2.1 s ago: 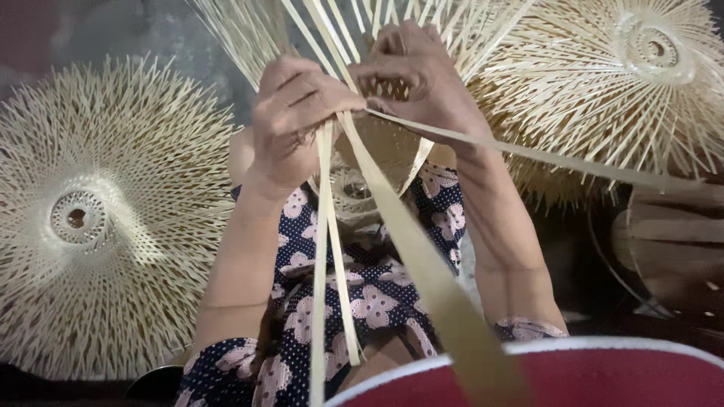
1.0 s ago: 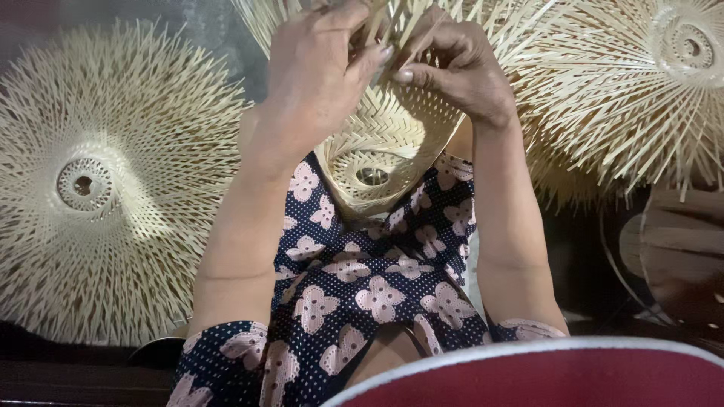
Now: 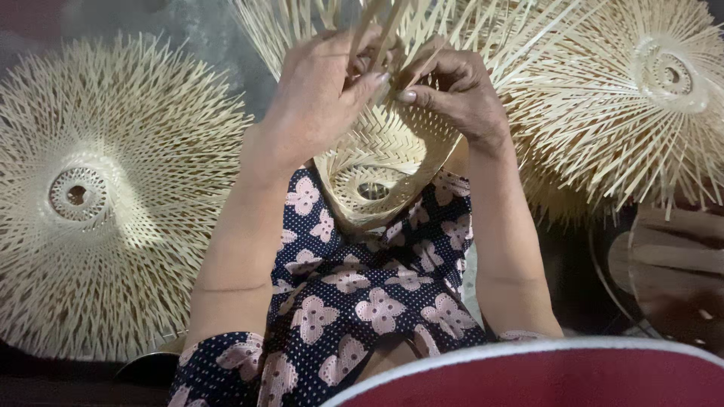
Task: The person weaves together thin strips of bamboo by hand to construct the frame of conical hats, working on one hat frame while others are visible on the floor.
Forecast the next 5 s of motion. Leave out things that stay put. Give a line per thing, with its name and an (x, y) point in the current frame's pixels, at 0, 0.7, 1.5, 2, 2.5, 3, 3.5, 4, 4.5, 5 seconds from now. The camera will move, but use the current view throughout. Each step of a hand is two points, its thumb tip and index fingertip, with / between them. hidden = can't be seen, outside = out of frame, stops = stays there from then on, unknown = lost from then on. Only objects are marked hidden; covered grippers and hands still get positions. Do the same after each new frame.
left hand: (382, 78)/(380, 51) (368, 150)/(352, 100) (380, 178)/(369, 107) (387, 88)/(374, 51) (388, 87)/(373, 54) (382, 87)/(372, 60) (370, 73)/(382, 53) (366, 68)/(370, 41) (365, 77)/(356, 33) (381, 85)/(373, 48)
right hand: (406, 96)/(406, 87) (407, 97)/(411, 87) (407, 90)/(411, 82) (412, 97)/(413, 90) (414, 92)/(411, 81) (410, 99)/(411, 82) (398, 112)/(403, 100) (417, 94)/(421, 85) (401, 106)/(408, 83) (412, 105)/(413, 96)

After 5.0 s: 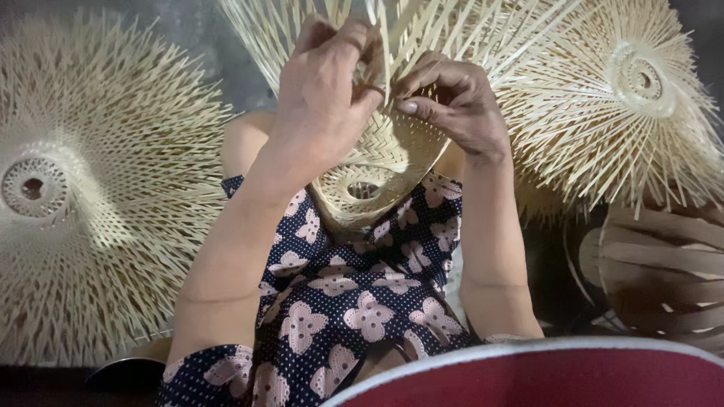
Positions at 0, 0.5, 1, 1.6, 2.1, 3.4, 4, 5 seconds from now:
left hand: (374, 84)/(367, 45) (374, 91)/(370, 59) (374, 98)/(368, 87) (365, 72)/(357, 48) (370, 70)/(357, 61) (396, 88)/(383, 49) (384, 91)/(374, 72) (361, 87)/(359, 69)
right hand: (406, 106)/(407, 96) (414, 97)/(412, 88) (398, 105)/(397, 86) (418, 162)/(418, 149) (400, 274)/(387, 255) (418, 152)/(430, 140) (431, 138)/(436, 134) (420, 124)/(425, 120)

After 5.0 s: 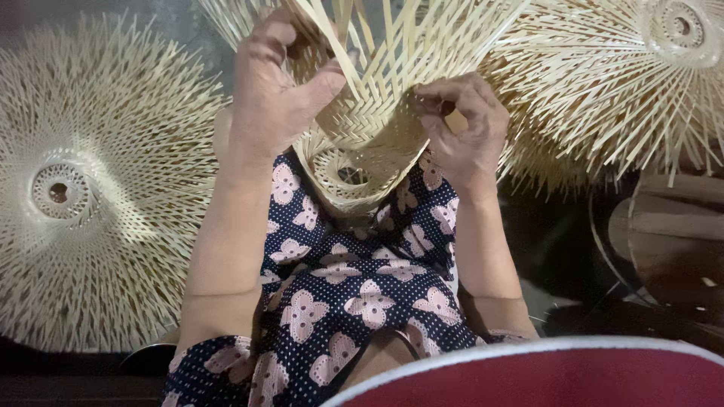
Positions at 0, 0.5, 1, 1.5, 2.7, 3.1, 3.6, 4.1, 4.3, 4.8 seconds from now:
left hand: (344, 69)/(339, 50) (347, 76)/(333, 63) (355, 70)/(346, 53) (368, 62)/(349, 65) (359, 72)/(342, 52) (339, 51)/(341, 50) (358, 57)/(345, 49) (360, 66)/(350, 66) (360, 44)/(356, 47) (350, 38)/(342, 41)
right hand: (418, 103)/(422, 98) (394, 75)/(413, 29) (380, 109)/(383, 80) (409, 81)/(417, 69) (415, 84)/(417, 69) (443, 55)/(444, 45) (420, 88)/(426, 75) (406, 92)/(409, 80) (415, 89)/(420, 78) (413, 106)/(419, 94)

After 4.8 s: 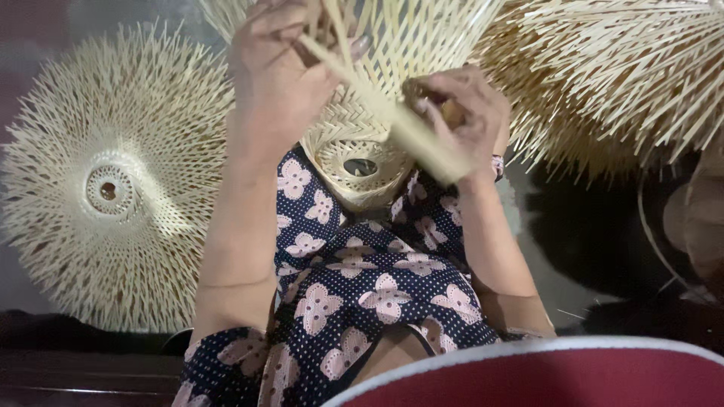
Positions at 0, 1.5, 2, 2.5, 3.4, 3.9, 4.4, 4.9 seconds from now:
partly woven bamboo hat frame: (368, 104) (369, 100) (340, 82) (337, 87) (334, 99) (331, 103) (335, 103) (347, 107)
left hand: (342, 31)/(333, 35) (365, 32)/(345, 20) (218, 44)/(200, 25) (192, 35)/outside (197, 50)/(174, 27) (188, 44)/(170, 12) (185, 51)/(149, 15) (182, 47)/(151, 8)
right hand: (417, 96)/(423, 84) (458, 85)/(465, 78) (471, 95)/(478, 93) (472, 101)/(477, 101) (466, 75)/(502, 34) (451, 89)/(500, 48) (460, 96)/(505, 56) (472, 97)/(509, 59)

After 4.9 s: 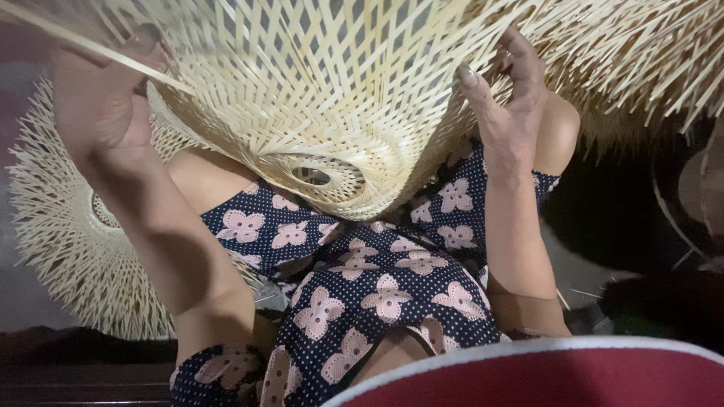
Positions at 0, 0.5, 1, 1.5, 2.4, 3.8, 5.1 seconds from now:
partly woven bamboo hat frame: (328, 99) (334, 96) (316, 102) (344, 76) (309, 94) (313, 111) (330, 105)
left hand: (148, 50)/(113, 11) (142, 36)/(94, 1) (124, 56)/(84, 40) (237, 47)/(232, 53) (302, 1)/outside (270, 63)/(258, 65) (299, 69)/(284, 42)
right hand: (460, 79)/(499, 33) (461, 75)/(498, 28) (449, 74)/(490, 18) (456, 85)/(489, 34) (314, 52)/(303, 12) outside outside

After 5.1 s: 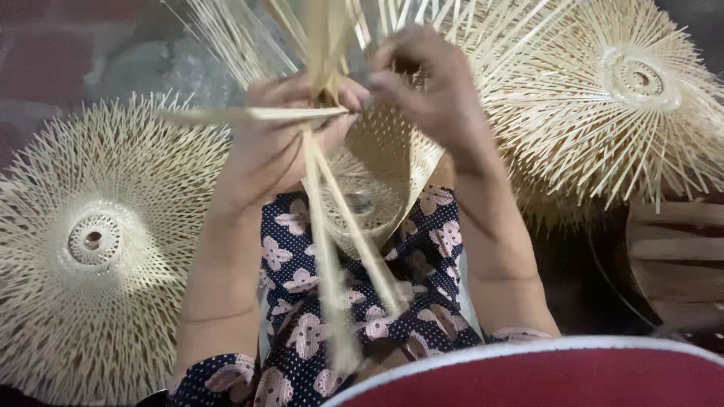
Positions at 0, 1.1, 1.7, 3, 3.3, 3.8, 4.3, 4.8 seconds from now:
partly woven bamboo hat frame: (373, 149) (376, 157) (384, 148) (384, 157) (395, 158) (395, 160) (399, 157) (389, 167)
left hand: (361, 121)/(356, 102) (385, 121)/(383, 117) (381, 103)/(383, 43) (405, 103)/(401, 99) (409, 89)/(409, 80) (411, 124)/(416, 118) (381, 96)/(408, 66) (418, 119)/(411, 123)
right hand: (376, 81)/(376, 69) (376, 95)/(386, 78) (399, 98)/(401, 85) (410, 106)/(412, 96) (452, 112)/(442, 112) (435, 107)/(435, 106) (452, 173)/(450, 163) (398, 115)/(402, 92)

